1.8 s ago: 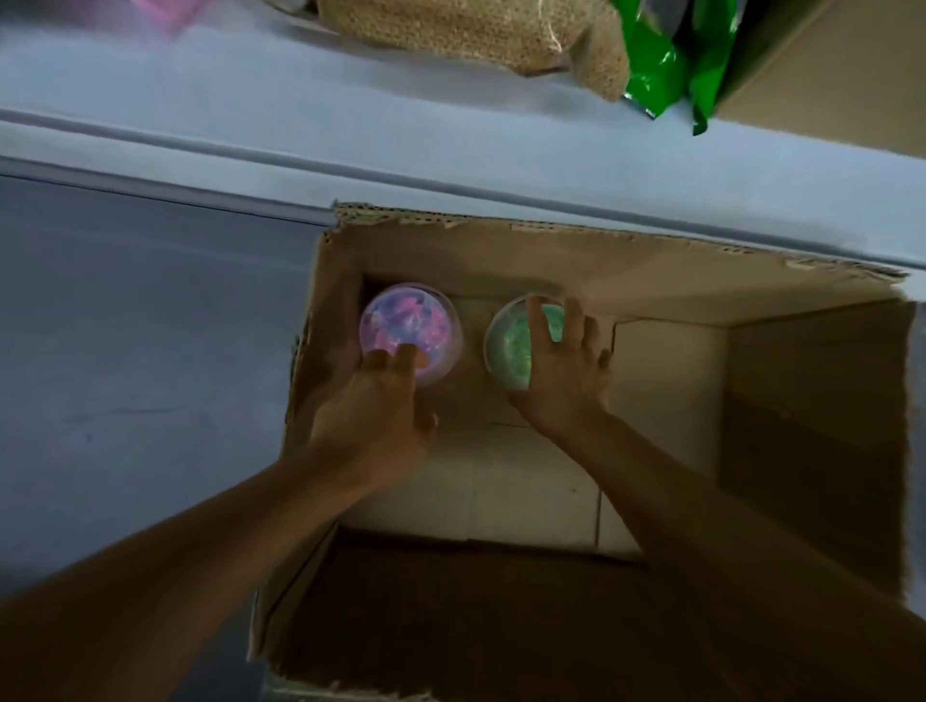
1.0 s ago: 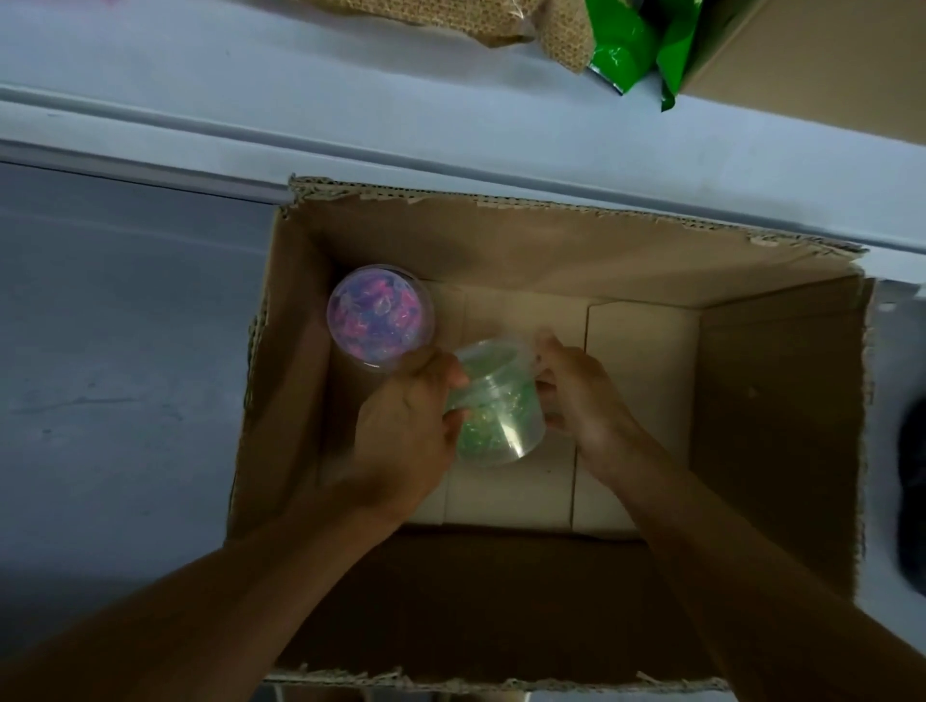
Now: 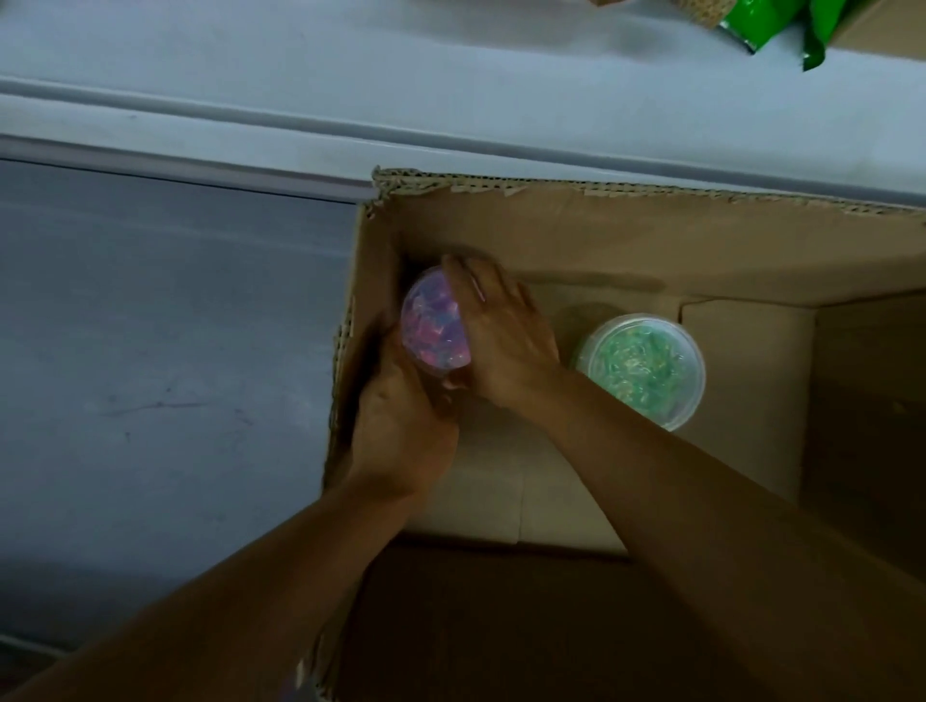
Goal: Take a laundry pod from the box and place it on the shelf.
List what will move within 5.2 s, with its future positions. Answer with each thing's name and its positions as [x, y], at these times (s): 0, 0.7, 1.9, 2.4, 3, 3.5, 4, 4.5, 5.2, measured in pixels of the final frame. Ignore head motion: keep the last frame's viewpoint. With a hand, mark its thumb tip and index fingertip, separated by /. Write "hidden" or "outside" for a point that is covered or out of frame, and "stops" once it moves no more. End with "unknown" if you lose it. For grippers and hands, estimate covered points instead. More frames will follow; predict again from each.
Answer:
clear tub of green laundry pods: [641, 373] [648, 376] [615, 351] [624, 356] hidden hidden hidden hidden hidden
clear tub of pink and purple laundry pods: [446, 320] [549, 359] [500, 373] [504, 368] hidden hidden hidden hidden hidden
left hand: [436, 385]/[404, 316] [488, 343]/[490, 330] [477, 369]/[443, 363] [479, 364]/[443, 352] unknown
right hand: [442, 382]/[448, 255] [593, 384]/[605, 319] [641, 377]/[666, 385] [647, 352]/[673, 330] unknown

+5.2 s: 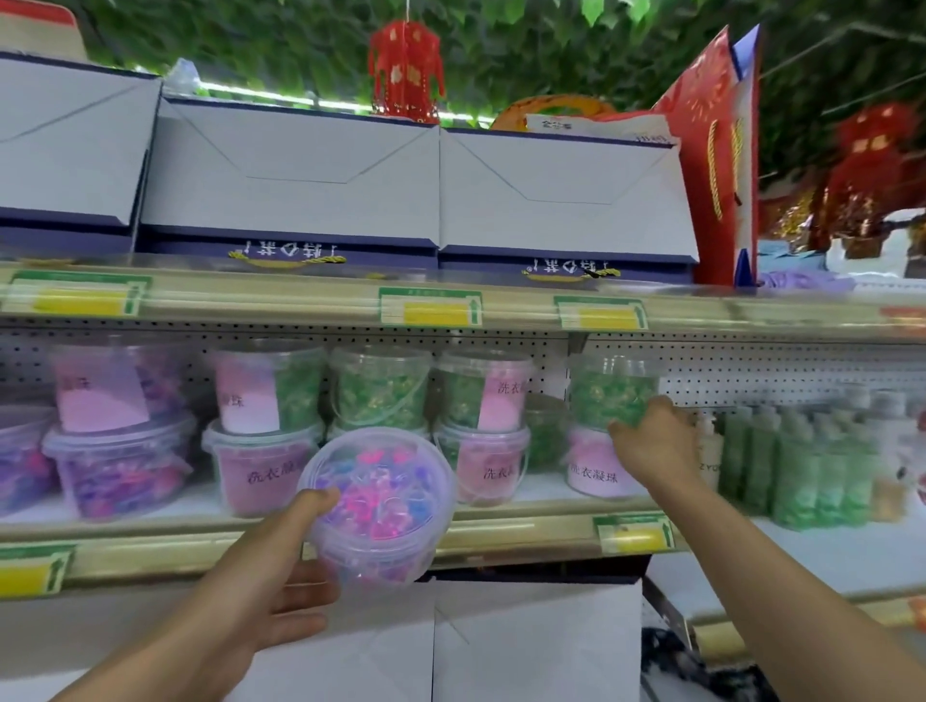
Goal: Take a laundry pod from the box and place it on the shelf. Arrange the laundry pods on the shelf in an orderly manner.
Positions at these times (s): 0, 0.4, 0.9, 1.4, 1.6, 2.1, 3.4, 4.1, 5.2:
clear tub of pink and purple laundry pods: [376, 504] [319, 516] [63, 556] outside outside outside outside stops
left hand: [344, 491]/[342, 511] [276, 500]/[275, 526] outside/[7, 562] outside outside outside outside outside outside
right hand: [611, 422]/[645, 410] [468, 494]/[472, 418] [54, 627]/[74, 514] outside outside outside outside outside outside

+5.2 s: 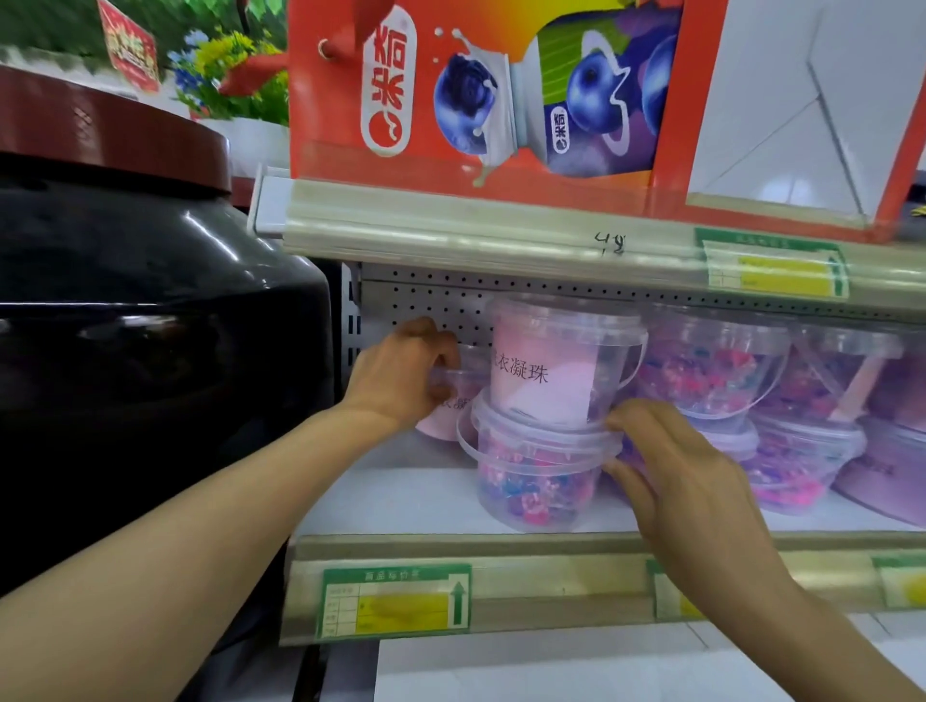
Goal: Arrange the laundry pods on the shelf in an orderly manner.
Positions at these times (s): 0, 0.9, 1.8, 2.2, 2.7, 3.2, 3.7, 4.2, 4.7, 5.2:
clear tub of pink and purple laundry pods: [561, 362] [477, 347] [400, 332] [401, 334] [412, 330] [461, 340] [474, 354] stops
clear tub of pink and purple laundry pods: [541, 469] [495, 473] [496, 464] [491, 465] [472, 466] [483, 462] [471, 471] stops
clear tub of pink and purple laundry pods: [453, 397] hidden [479, 373] stops
left hand: [447, 381]/[454, 361] [503, 385]/[411, 288] [446, 359]/[341, 283] [448, 364]/[337, 284] [463, 359]/[347, 281] [500, 370]/[405, 297] [511, 384]/[403, 293] [441, 378]/[402, 339] [442, 423]/[416, 375] [425, 418]/[409, 374]
right hand: [612, 471]/[604, 433] [526, 465]/[551, 412] [490, 490]/[515, 436] [535, 469]/[529, 426] [510, 470]/[517, 428] [554, 458]/[544, 406] [527, 457]/[528, 415] [521, 386]/[525, 359] [527, 429]/[524, 377] [519, 429]/[517, 374]

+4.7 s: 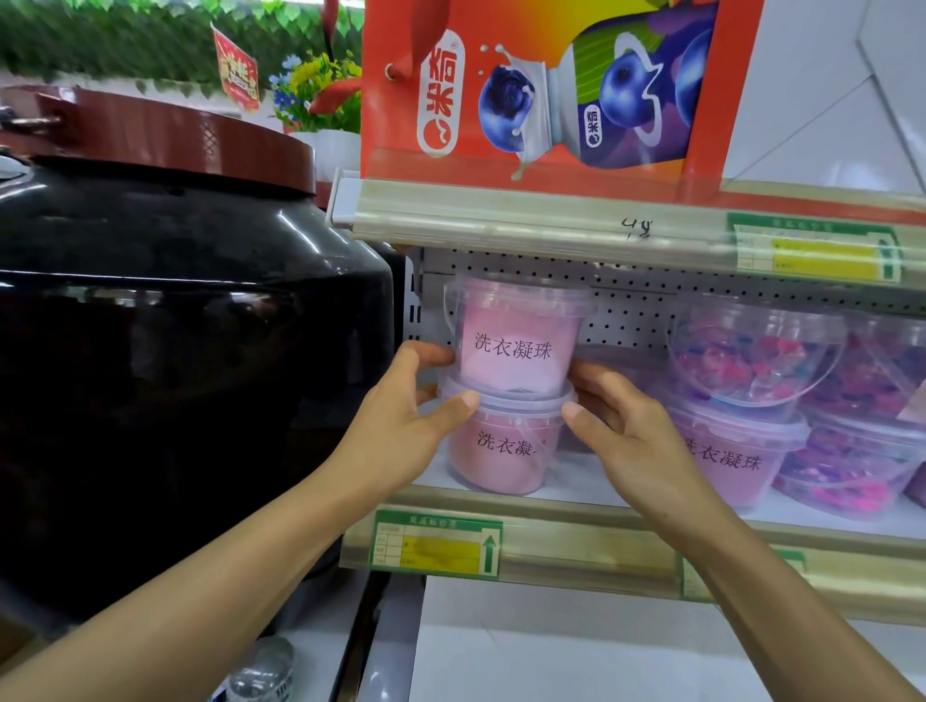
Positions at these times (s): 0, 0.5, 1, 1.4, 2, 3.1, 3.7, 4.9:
clear tub of pink and purple laundry pods: [505, 437] [504, 438] [555, 424] stops
clear tub of pink and purple laundry pods: [752, 356] [752, 356] [752, 356] [752, 356] [773, 358] [907, 375] stops
clear tub of pink and purple laundry pods: [735, 454] [735, 454] [735, 454] [735, 454] [766, 461] [907, 502] [913, 505] [907, 501]
clear tub of pink and purple laundry pods: [615, 379] [615, 379] [615, 379] [615, 379] [615, 379] [641, 395] stops
left hand: [480, 391]/[461, 351] [467, 389]/[455, 350] [524, 411]/[502, 354] [662, 431]/[666, 373] [654, 412]/[638, 354] [649, 372]/[656, 347] [646, 389]/[661, 347] [613, 361]/[632, 348]
right hand: [562, 405]/[563, 359] [554, 405]/[556, 356] [678, 425]/[678, 390] [757, 462]/[772, 425] [794, 455]/[821, 430] outside outside outside

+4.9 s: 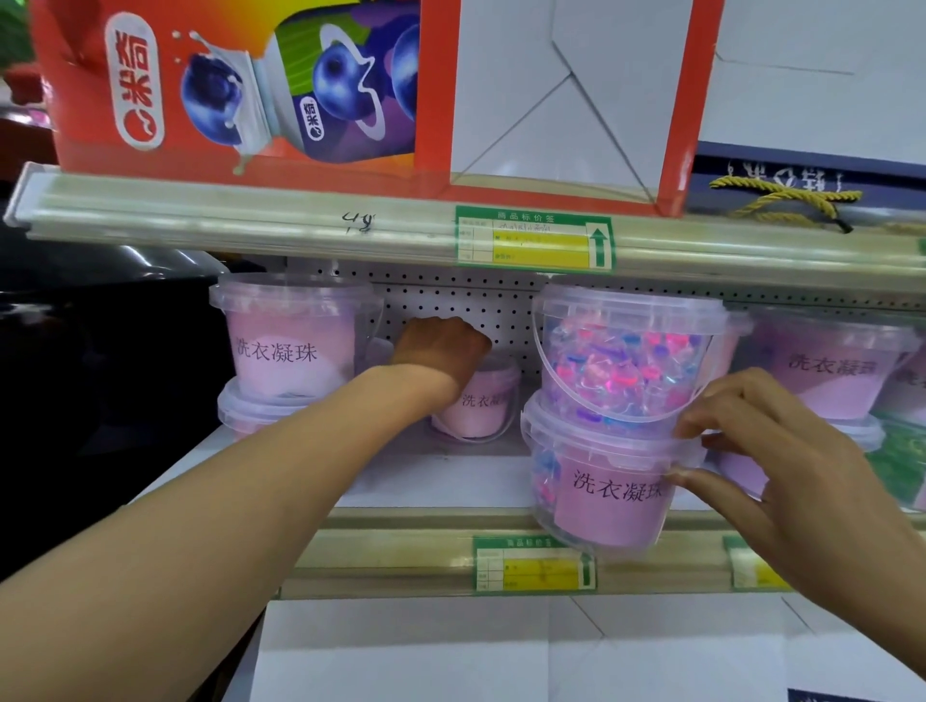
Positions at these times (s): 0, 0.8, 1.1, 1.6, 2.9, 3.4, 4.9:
clear tub of pink and purple laundry pods: [628, 358] [562, 340] [496, 334] [477, 342] [492, 339] [482, 348] [463, 346]
clear tub of pink and purple laundry pods: [605, 479] [541, 452] [481, 448] [461, 444] [468, 441] stops
clear tub of pink and purple laundry pods: [476, 398] [456, 393] hidden hidden hidden hidden hidden
left hand: [445, 360]/[467, 346] [435, 383]/[458, 317] [369, 421]/[408, 356] [375, 428]/[396, 358] [458, 340]/[434, 276] [404, 423]/[440, 337] [584, 413]/[593, 352]
right hand: [669, 454]/[674, 435] [593, 438]/[604, 415] [524, 435]/[535, 412] [501, 441]/[514, 418] [527, 358]/[565, 289] [525, 392]/[522, 318] [691, 446]/[702, 411]

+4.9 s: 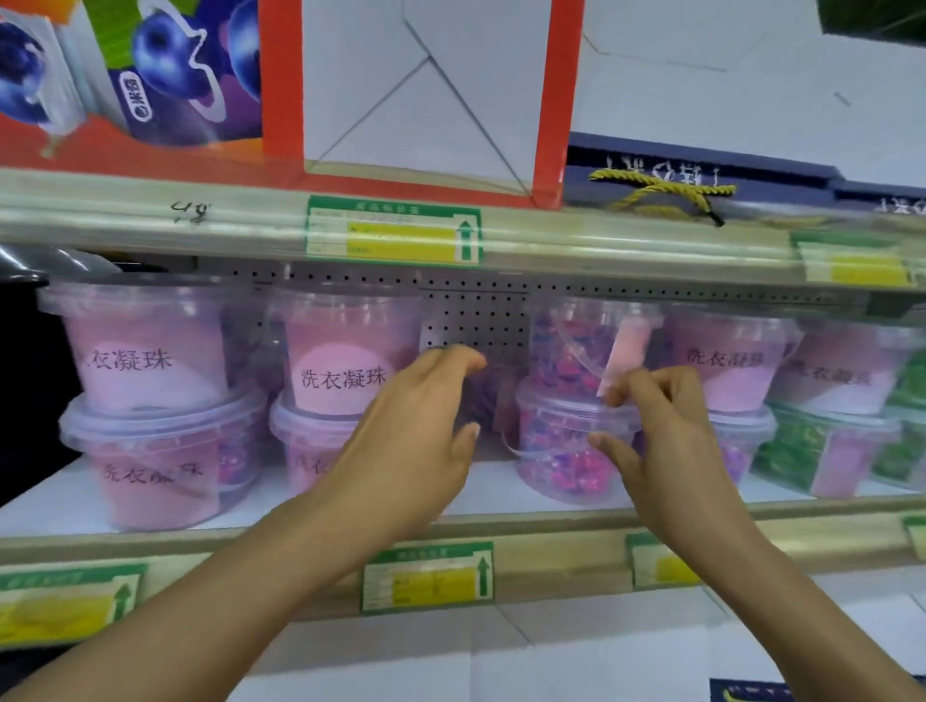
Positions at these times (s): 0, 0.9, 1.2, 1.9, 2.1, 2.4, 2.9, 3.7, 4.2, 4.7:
clear tub of pink and purple laundry pods: [593, 347] [599, 352] [597, 353] [596, 354] [592, 354] [536, 356] [527, 354] [652, 366] [670, 364] [667, 352]
clear tub of pink and purple laundry pods: [574, 444] [597, 446] [599, 448] [596, 450] [588, 454] [525, 461] [525, 464] [532, 452] [540, 449] [517, 449]
left hand: [478, 415]/[487, 351] [502, 363]/[507, 369] [469, 358]/[481, 357] [456, 362]/[471, 338] [478, 381]/[487, 327] [450, 420]/[462, 348] [507, 445]/[488, 353] [563, 478]/[550, 420] [548, 483]/[542, 417] [538, 487]/[540, 429]
right hand: [597, 444]/[605, 408] [615, 451]/[623, 411] [615, 449]/[623, 410] [611, 445]/[623, 411] [591, 451]/[607, 414] [521, 466]/[543, 422] [542, 397]/[580, 323] [666, 402]/[662, 353] [691, 394]/[672, 350] [708, 380]/[660, 338]

